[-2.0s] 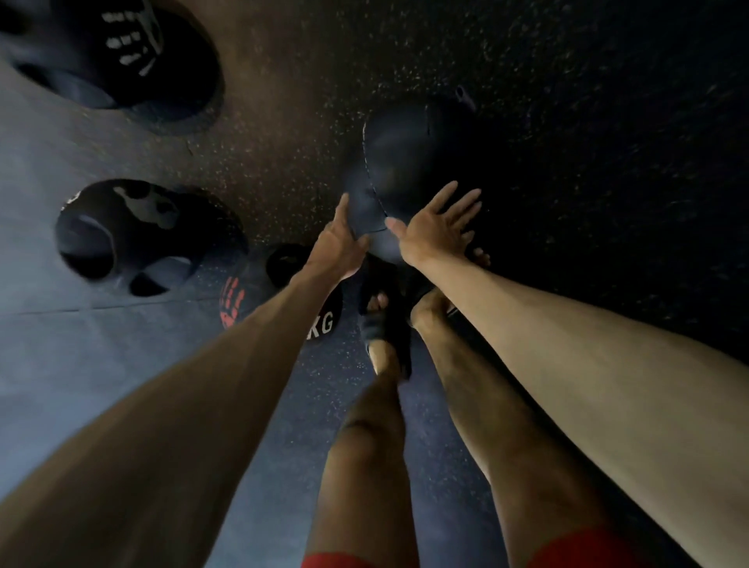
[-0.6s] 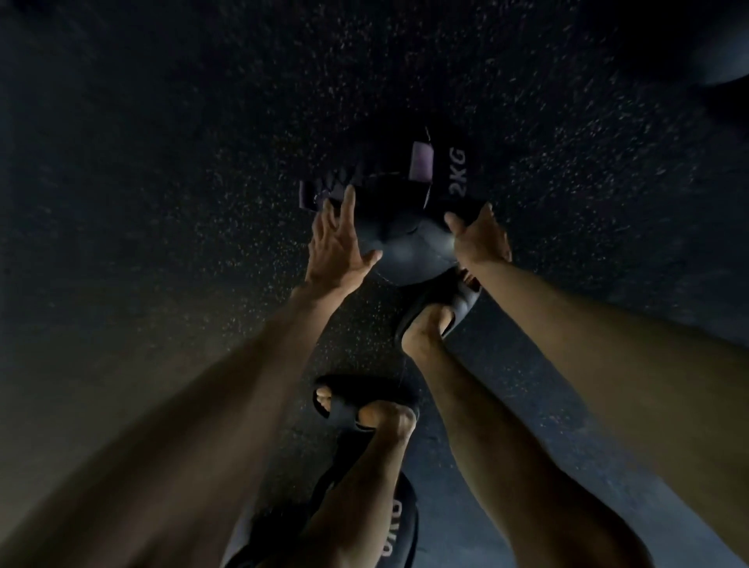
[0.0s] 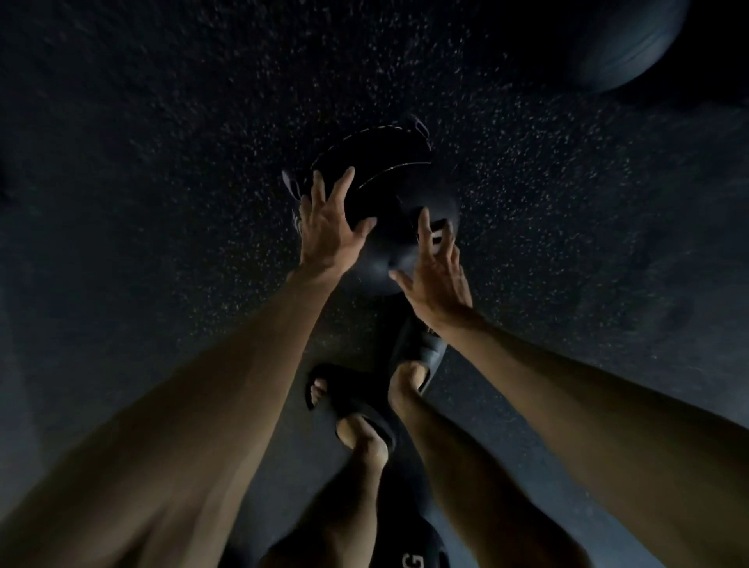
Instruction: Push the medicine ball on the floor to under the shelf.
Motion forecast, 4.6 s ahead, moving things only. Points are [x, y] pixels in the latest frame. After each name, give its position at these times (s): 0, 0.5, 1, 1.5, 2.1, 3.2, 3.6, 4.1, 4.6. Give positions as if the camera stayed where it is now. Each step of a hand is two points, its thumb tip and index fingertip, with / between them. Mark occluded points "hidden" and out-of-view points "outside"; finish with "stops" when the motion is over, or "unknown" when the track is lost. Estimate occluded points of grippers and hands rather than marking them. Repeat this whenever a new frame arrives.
black stitched 2KG medicine ball: [377, 208] [392, 180] [409, 124] [452, 78] [478, 2] [472, 29] stops
left hand: [376, 216]/[346, 167] [392, 168]/[338, 127] [402, 74]/[358, 41] outside outside [158, 76]/[174, 102] [2, 524]/[75, 475] outside outside
right hand: [392, 266]/[428, 208] [430, 176]/[473, 145] [441, 127]/[498, 74] [505, 39]/[539, 8] outside outside outside/[67, 335] outside outside

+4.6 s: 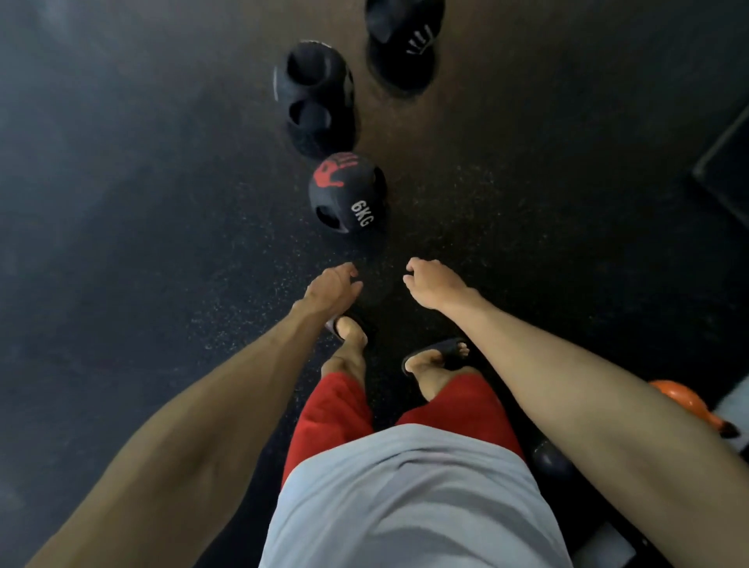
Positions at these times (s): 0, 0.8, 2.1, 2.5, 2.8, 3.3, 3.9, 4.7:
6KG medicine ball with red handprint: [346, 192] [346, 192] [354, 198] [375, 218] [395, 236] [417, 255] [444, 280] [494, 298]
left hand: [353, 281]/[348, 274] [293, 193]/[292, 193] [327, 164]/[358, 164] [342, 183]/[378, 183] [383, 217]/[418, 218] [416, 249]/[445, 242] [472, 291]/[487, 283] [525, 298]/[540, 293]
right hand: [400, 271]/[405, 266] [340, 198]/[347, 203] [322, 168]/[351, 201] [380, 216]/[394, 243] [397, 237]/[407, 259] [426, 263]/[428, 290] [441, 281]/[453, 310] [497, 288]/[511, 320]

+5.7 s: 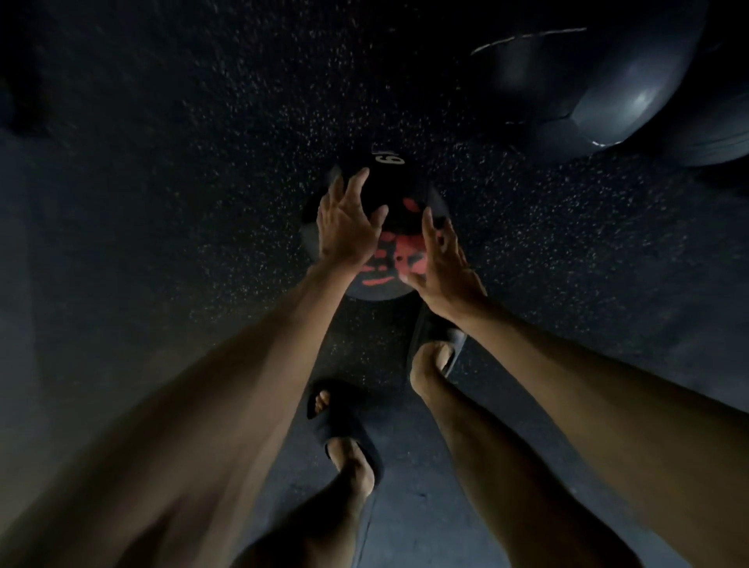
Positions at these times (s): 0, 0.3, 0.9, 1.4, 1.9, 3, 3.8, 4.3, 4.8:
6KG medicine ball with red handprint: [377, 226] [377, 188] [380, 105] [385, 46] outside [366, 45] [366, 45] hidden hidden
left hand: [386, 204]/[362, 169] [388, 219]/[348, 158] [386, 74]/[363, 23] [375, 42]/outside outside unknown
right hand: [400, 272]/[430, 211] [412, 181]/[441, 146] [374, 121]/[444, 68] [385, 57]/[448, 16] outside unknown

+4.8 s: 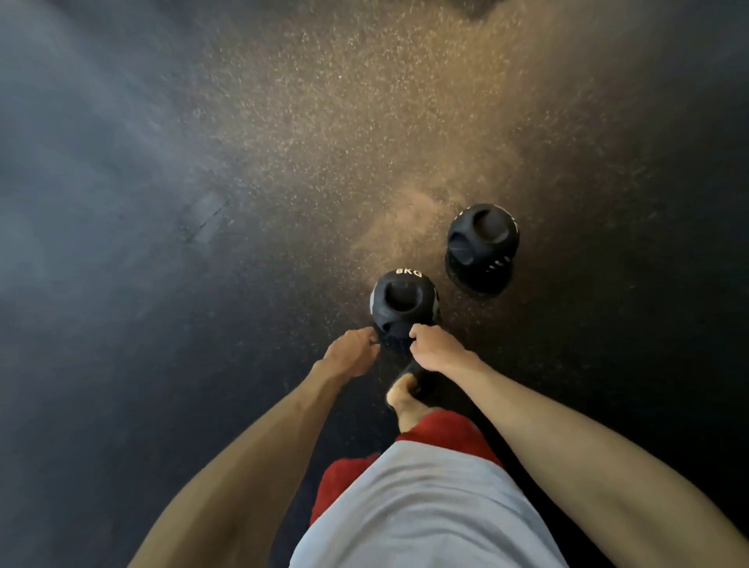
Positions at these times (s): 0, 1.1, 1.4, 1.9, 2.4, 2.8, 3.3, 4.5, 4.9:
8KG medicine ball with gray handprint: [404, 303] [404, 303] [404, 303] [407, 304] [415, 307] [427, 318] [457, 348] [502, 384] [507, 388]
left hand: [374, 343]/[370, 345] [395, 229]/[398, 230] [395, 257]/[397, 253] [390, 276]/[405, 271] [394, 288]/[422, 274] [420, 308]/[443, 291] [467, 345]/[487, 335] [505, 378]/[537, 371] [511, 375]/[545, 374]
right hand: [415, 341]/[413, 336] [390, 270]/[393, 277] [377, 283]/[371, 287] [375, 300]/[391, 322] [393, 304]/[411, 332] [420, 329]/[431, 352] [454, 354]/[457, 378] [489, 388]/[513, 416] [499, 398]/[527, 419]

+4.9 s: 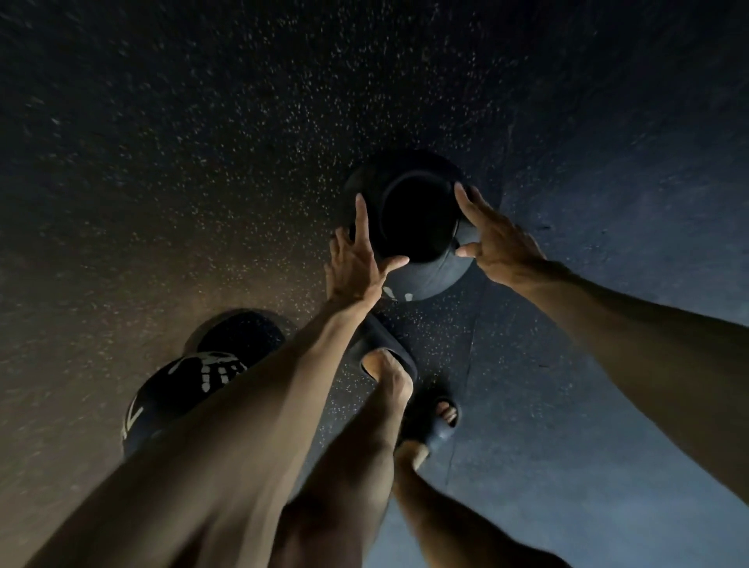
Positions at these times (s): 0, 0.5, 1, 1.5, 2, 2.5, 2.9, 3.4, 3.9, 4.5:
8KG medicine ball with gray handprint: [410, 226] [403, 191] [374, 132] [390, 56] outside outside outside outside outside outside
left hand: [406, 258]/[355, 199] [367, 152]/[331, 130] [391, 147]/[309, 113] outside outside outside outside outside outside outside
right hand: [458, 250]/[461, 182] [409, 239]/[456, 174] [367, 92]/[396, 37] [412, 62]/outside outside outside outside outside outside outside

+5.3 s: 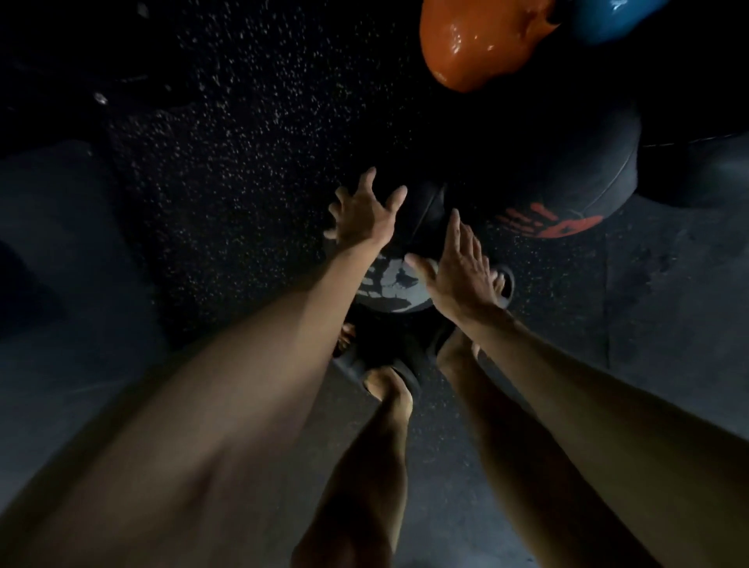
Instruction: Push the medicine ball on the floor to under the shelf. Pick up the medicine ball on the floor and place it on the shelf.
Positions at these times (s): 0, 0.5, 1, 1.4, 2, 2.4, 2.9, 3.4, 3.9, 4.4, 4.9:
8KG medicine ball with gray handprint: [392, 240] [398, 206] stops
left hand: [400, 188]/[368, 169] [399, 175]/[361, 145] [398, 177]/[374, 147] [332, 499]/[288, 379] unknown
right hand: [409, 255]/[456, 214] [415, 140]/[459, 126] [459, 183]/[465, 174] [575, 473]/[563, 382] unknown

